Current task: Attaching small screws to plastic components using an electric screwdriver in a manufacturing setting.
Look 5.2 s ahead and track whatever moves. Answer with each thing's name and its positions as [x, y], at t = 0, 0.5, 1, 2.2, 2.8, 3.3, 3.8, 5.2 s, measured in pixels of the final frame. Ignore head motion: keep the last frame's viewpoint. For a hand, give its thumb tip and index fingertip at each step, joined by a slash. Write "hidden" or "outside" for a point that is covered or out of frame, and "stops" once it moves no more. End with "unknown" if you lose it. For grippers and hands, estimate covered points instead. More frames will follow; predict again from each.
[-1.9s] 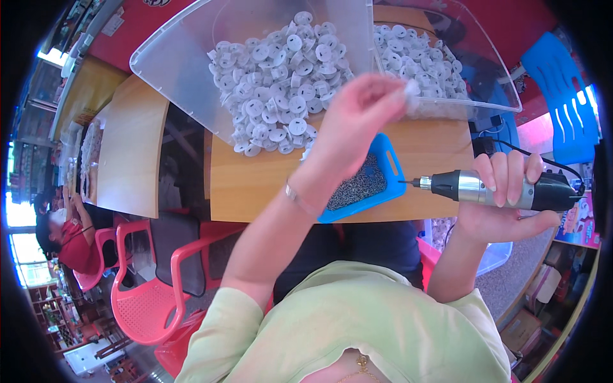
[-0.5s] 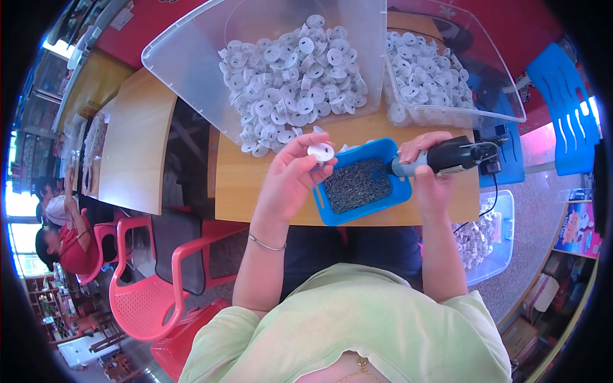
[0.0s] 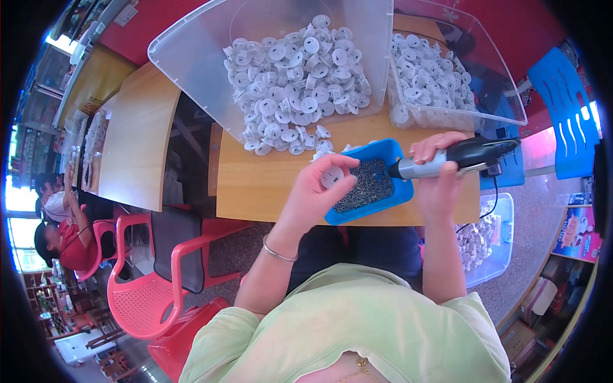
silver and black electric screwdriver: [448, 159] [463, 166] [463, 165] [472, 173] [474, 182] [474, 181] [474, 180] [473, 165]
round white plastic component: [331, 177] [350, 191] [350, 191] [348, 188] [350, 190] [351, 190] [351, 189] [351, 169]
left hand: [355, 178]/[358, 162] [373, 191]/[373, 180] [375, 190]/[376, 179] [375, 187]/[375, 180] [376, 185]/[378, 178] [378, 188]/[379, 179] [378, 185]/[382, 176] [339, 162]/[353, 149]
right hand: [446, 165]/[442, 143] [519, 167]/[486, 145] [518, 166]/[487, 144] [532, 189]/[497, 153] [529, 218]/[494, 164] [528, 216]/[493, 162] [529, 211]/[495, 161] [531, 164]/[499, 143]

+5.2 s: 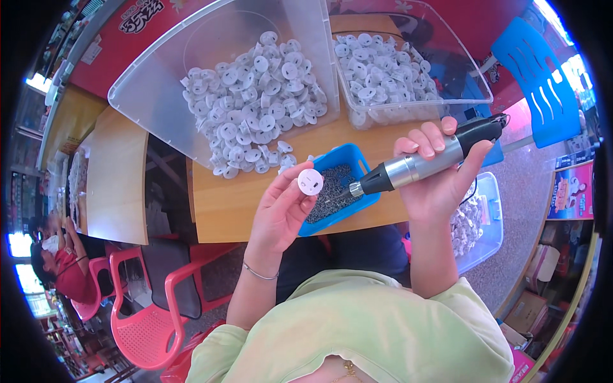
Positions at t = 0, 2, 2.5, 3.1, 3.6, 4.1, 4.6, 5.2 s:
silver and black electric screwdriver: [429, 158] hidden [442, 186] stops
round white plastic component: [310, 182] [332, 194] [333, 194] [334, 192] [335, 192] [336, 195] [341, 198] [343, 201]
left hand: [297, 177]/[310, 162] [322, 191]/[329, 177] [322, 191]/[329, 177] [322, 187]/[330, 174] [324, 189]/[332, 177] [325, 191]/[333, 179] [329, 193]/[337, 181] [332, 197]/[340, 186]

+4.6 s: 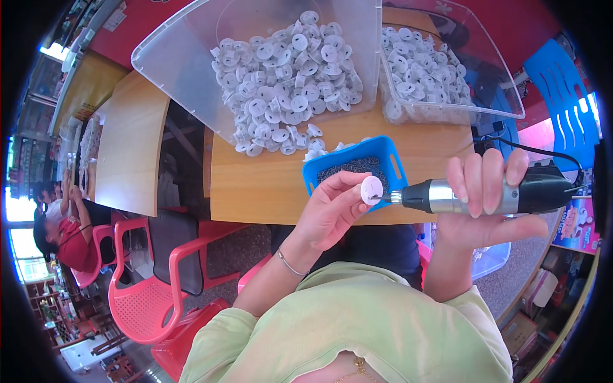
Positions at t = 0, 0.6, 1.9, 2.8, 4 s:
silver and black electric screwdriver: [482, 194] [480, 194] [495, 201] [493, 207] [441, 158]
left hand: [361, 184]/[370, 172] [363, 188]/[372, 178] outside [127, 265]/[197, 282] [293, 149]/[297, 135]
right hand: [549, 240]/[517, 178] [548, 234]/[513, 180] [554, 219]/[529, 185] [550, 222]/[522, 187] [435, 152]/[433, 139]

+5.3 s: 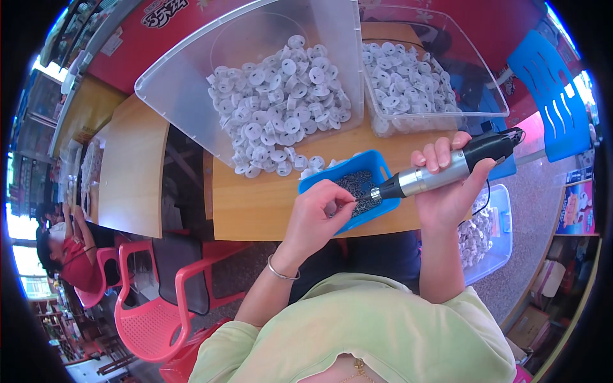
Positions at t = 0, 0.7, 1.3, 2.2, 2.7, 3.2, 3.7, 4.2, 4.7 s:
silver and black electric screwdriver: [444, 169] [447, 175] [443, 176] [470, 184] [464, 187] [463, 186] [461, 190] [459, 193] [458, 195]
round white plastic component: [330, 208] [330, 209] [332, 209] [343, 195] [354, 201] [355, 201] [357, 202] stops
left hand: [354, 204]/[351, 200] [355, 204]/[351, 201] [356, 205]/[353, 201] [330, 187]/[345, 177] [343, 197]/[354, 187] [348, 200]/[357, 186] [350, 201]/[359, 188] stops
right hand: [499, 162]/[463, 142] [504, 176]/[465, 150] [499, 180]/[458, 152] [542, 199]/[503, 156] [544, 211]/[502, 159] [543, 211]/[501, 157] unknown

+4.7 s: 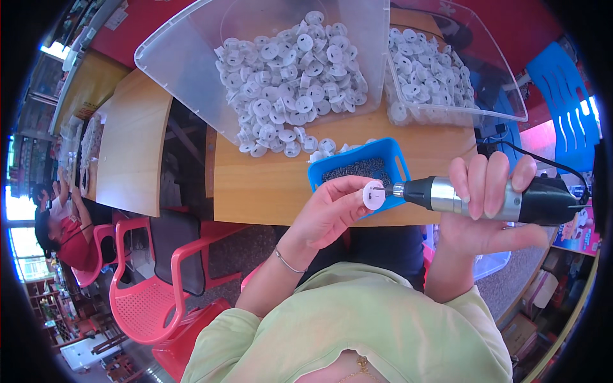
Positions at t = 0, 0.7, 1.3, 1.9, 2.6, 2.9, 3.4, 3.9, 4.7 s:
silver and black electric screwdriver: [484, 198] [485, 197] [506, 198] [472, 175] [439, 163] [459, 166] [467, 165] stops
round white plastic component: [374, 194] [377, 201] [388, 166] hidden hidden hidden hidden hidden hidden
round white plastic component: [328, 146] [328, 146] [328, 146] [327, 146] [327, 147] [322, 122] [351, 187] [349, 192] [352, 196]
left hand: [364, 190]/[377, 181] [370, 196]/[381, 189] [386, 158]/[394, 153] [335, 129]/[337, 116] [326, 150]/[335, 143] [326, 125]/[329, 120] [377, 192]/[381, 179] [374, 189]/[380, 179] [378, 201]/[378, 185]
right hand: [548, 255]/[523, 183] [548, 243]/[520, 180] [559, 222]/[538, 183] [511, 187]/[481, 157] [431, 171]/[431, 146] [500, 167]/[469, 148] [525, 159]/[494, 142] [527, 160]/[495, 143] [531, 166]/[498, 145]

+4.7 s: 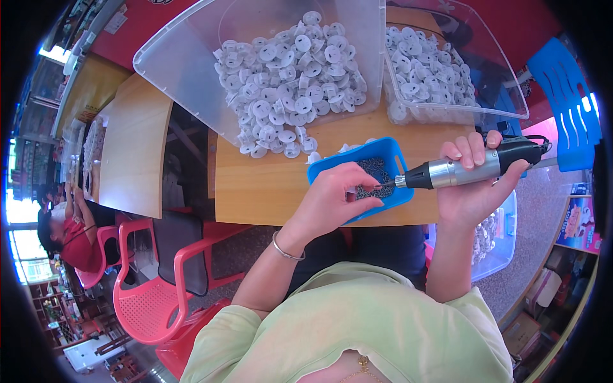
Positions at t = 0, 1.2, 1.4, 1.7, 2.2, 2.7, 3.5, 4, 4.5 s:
silver and black electric screwdriver: [470, 167] [486, 176] [489, 181] [490, 186] [489, 200] [494, 198] [488, 193] [484, 193] hidden
round white plastic component: [351, 196] [340, 191] [343, 192] [347, 193] [349, 192] [362, 195] [359, 179] [363, 179] hidden
left hand: [378, 201]/[378, 185] [369, 185]/[378, 179] [367, 183]/[377, 180] [371, 181]/[381, 181] [373, 177]/[383, 177] [370, 177]/[380, 160] [350, 171]/[367, 154] [354, 174]/[366, 161] unknown
right hand: [532, 164]/[498, 143] [549, 181]/[518, 152] [553, 191]/[522, 158] [557, 208]/[527, 165] [546, 250]/[521, 186] [552, 239]/[528, 183] [554, 222]/[523, 172] [548, 226]/[518, 176] unknown

